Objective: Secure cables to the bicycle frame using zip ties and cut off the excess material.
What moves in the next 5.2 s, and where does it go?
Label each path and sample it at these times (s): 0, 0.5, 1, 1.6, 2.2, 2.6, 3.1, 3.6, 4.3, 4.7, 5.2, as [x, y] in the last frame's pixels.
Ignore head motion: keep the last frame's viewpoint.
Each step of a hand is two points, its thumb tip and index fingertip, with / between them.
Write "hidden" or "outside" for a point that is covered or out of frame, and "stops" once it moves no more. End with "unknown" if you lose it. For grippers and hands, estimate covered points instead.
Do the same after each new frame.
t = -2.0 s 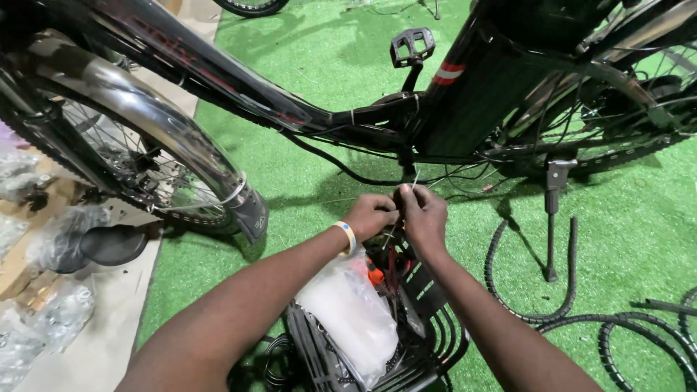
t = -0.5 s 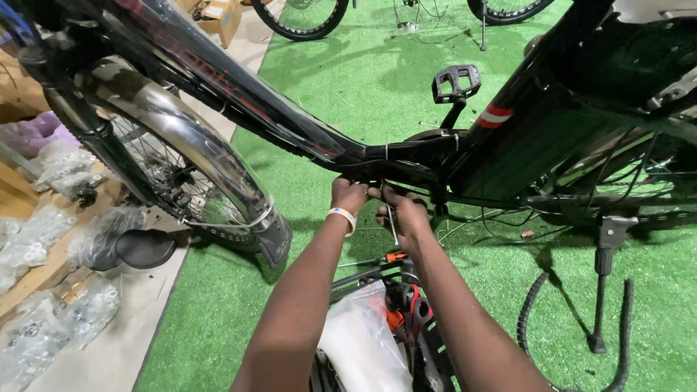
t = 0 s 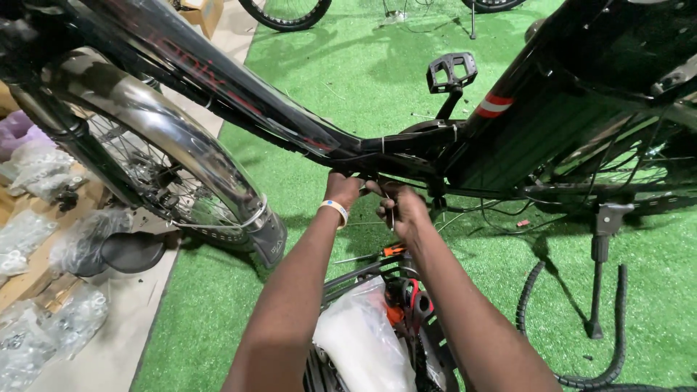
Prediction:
white zip tie: [391, 213] [389, 209] [380, 207] [381, 187] [386, 183] [386, 206] [396, 216] [396, 197] [390, 197] [380, 195] [384, 187]
left hand: [361, 183]/[360, 164] [361, 183]/[358, 175] [359, 174]/[355, 183] [353, 176]/[351, 176] [354, 168]/[349, 164] [362, 174]/[355, 167] [363, 179]/[360, 173] [361, 181]/[355, 175] [355, 179]/[353, 165] [355, 179]/[356, 165] [353, 170]/[359, 165]
right hand: [386, 186]/[384, 182] [376, 182]/[378, 180] [379, 198]/[388, 195] [378, 197]/[386, 194] [383, 193]/[388, 191] [384, 238]/[384, 238] [403, 242]/[392, 241] [396, 210]/[379, 208] [392, 211]/[381, 217] [388, 210]/[378, 221] [387, 201]/[376, 202]

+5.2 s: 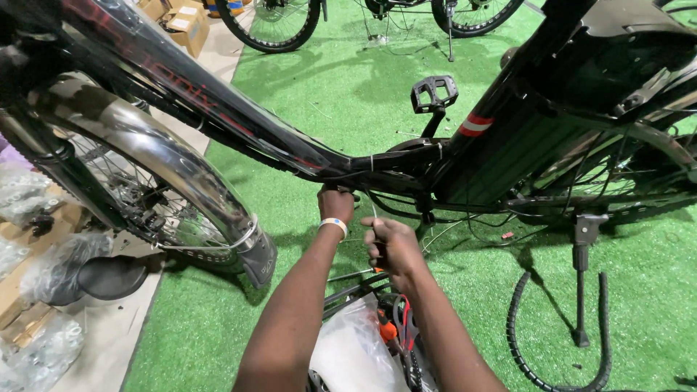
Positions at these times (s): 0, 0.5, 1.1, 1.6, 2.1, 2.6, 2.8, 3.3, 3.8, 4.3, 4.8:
white zip tie: [372, 207] [364, 195] [363, 206] stops
left hand: [341, 190]/[346, 185] [350, 187]/[342, 184] [351, 208]/[355, 207] [354, 209]/[356, 211] [357, 211]/[356, 206] [357, 211]/[355, 206] [358, 211]/[356, 205] [357, 212]/[355, 206] [359, 212]/[357, 204] [356, 213]/[357, 209] [363, 218]/[365, 212]
right hand: [376, 220]/[365, 222] [366, 205]/[371, 202] [362, 217]/[368, 214] [366, 221]/[369, 214] [366, 220]/[369, 215] [366, 220]/[369, 215] [365, 221]/[368, 216] [366, 220]/[369, 216] [365, 220]/[368, 216] [367, 216]/[370, 215] [368, 218]/[370, 210]

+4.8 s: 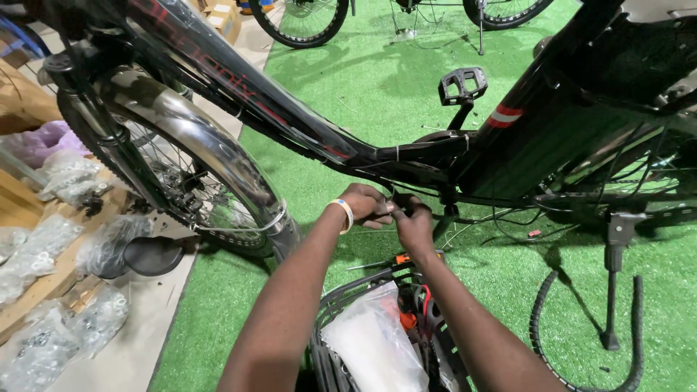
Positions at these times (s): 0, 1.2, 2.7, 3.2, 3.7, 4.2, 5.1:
black wrapped bicycle cable: [364, 177] [364, 177] [373, 184] [389, 183] [396, 180] stops
left hand: [385, 209]/[387, 204] [373, 208]/[377, 205] [373, 196]/[379, 191] [396, 200]/[399, 198] [411, 207]/[390, 195] [454, 232]/[449, 220] [383, 332]/[393, 292]
right hand: [391, 209]/[393, 201] [390, 203]/[388, 202] [386, 215]/[391, 224] [397, 227]/[399, 225] [490, 251]/[492, 256] [437, 307]/[433, 298] [399, 318]/[399, 324]

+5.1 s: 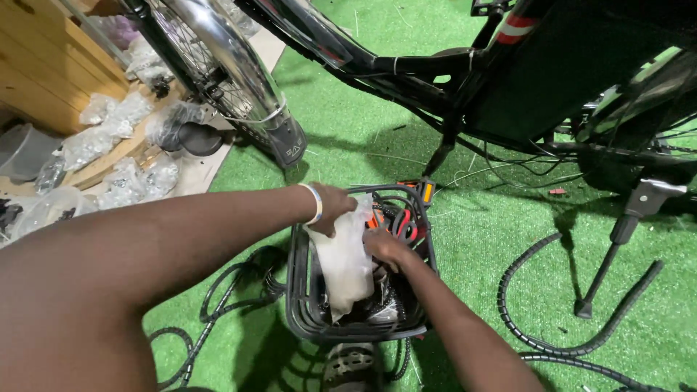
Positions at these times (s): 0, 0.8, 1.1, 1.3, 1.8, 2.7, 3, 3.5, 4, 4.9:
clear plastic bag of zip ties: [345, 256] [361, 271] [355, 269] [357, 267] [366, 266] [356, 262] [352, 259] [397, 232] [403, 221] [352, 217]
left hand: [329, 238]/[352, 209] [344, 242]/[351, 231] [340, 231]/[338, 231] [332, 223]/[345, 223] [351, 260]/[352, 263] [324, 242]/[332, 240] [336, 235]/[336, 227] [358, 214]/[355, 208] [372, 242]/[362, 235] [344, 186]/[342, 192]
right hand: [360, 236]/[364, 243] [372, 268]/[365, 268] [357, 274]/[357, 267] [371, 269]/[371, 261] [397, 240]/[394, 235] [397, 236]/[392, 232] [374, 263]/[381, 245] [415, 187]/[410, 186] [453, 183]/[447, 186] [352, 214]/[368, 217]

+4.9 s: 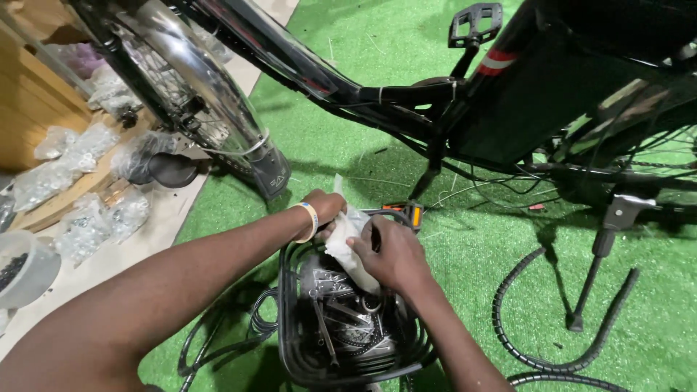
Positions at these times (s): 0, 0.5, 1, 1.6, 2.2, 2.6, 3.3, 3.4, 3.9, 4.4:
white zip tie: hidden hidden [416, 212] [449, 244] [491, 227] [511, 246] [563, 230] [573, 227] [642, 206] [678, 162]
clear plastic bag of zip ties: [352, 245] [357, 245] [346, 250] [329, 243] stops
left hand: [341, 212]/[337, 218] [350, 208]/[343, 217] [336, 211]/[327, 206] [431, 200]/[424, 192] [509, 161]/[503, 145] [528, 124]/[504, 109] [527, 183]/[506, 176] [513, 185]/[497, 176] [546, 162]/[522, 162] [509, 176]/[478, 182]
right hand: [354, 244]/[370, 245] [380, 243]/[373, 235] [441, 205]/[433, 199] [487, 227]/[480, 218] [525, 179]/[522, 179] [536, 183]/[534, 176] [630, 191]/[623, 183] [694, 187]/[658, 170] outside outside

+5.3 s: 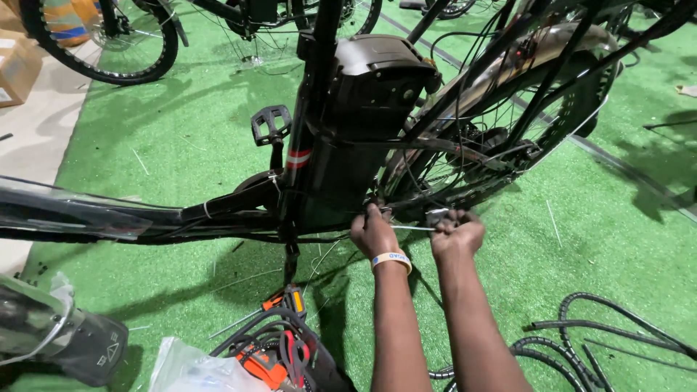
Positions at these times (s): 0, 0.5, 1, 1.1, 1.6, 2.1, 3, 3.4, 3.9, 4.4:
white zip tie: [412, 228] [365, 257] [356, 249] [358, 247] [362, 276] [367, 270] [389, 247] [363, 265] [362, 267] [365, 256]
left hand: [371, 205]/[376, 206] [341, 247]/[337, 247] [322, 245]/[325, 242] [322, 241]/[325, 237] [326, 237]/[327, 232] [349, 239]/[347, 225] [350, 240]/[349, 230] [350, 241]/[350, 231] [353, 237]/[351, 228] [349, 229]/[350, 229]
right hand: [468, 211]/[466, 214] [362, 257]/[361, 251] [372, 247]/[366, 245] [379, 240]/[376, 239] [368, 239]/[369, 241] [380, 226]/[380, 223] [436, 267]/[428, 266] [380, 297]/[376, 286] [371, 297]/[366, 296] [369, 272]/[366, 266]

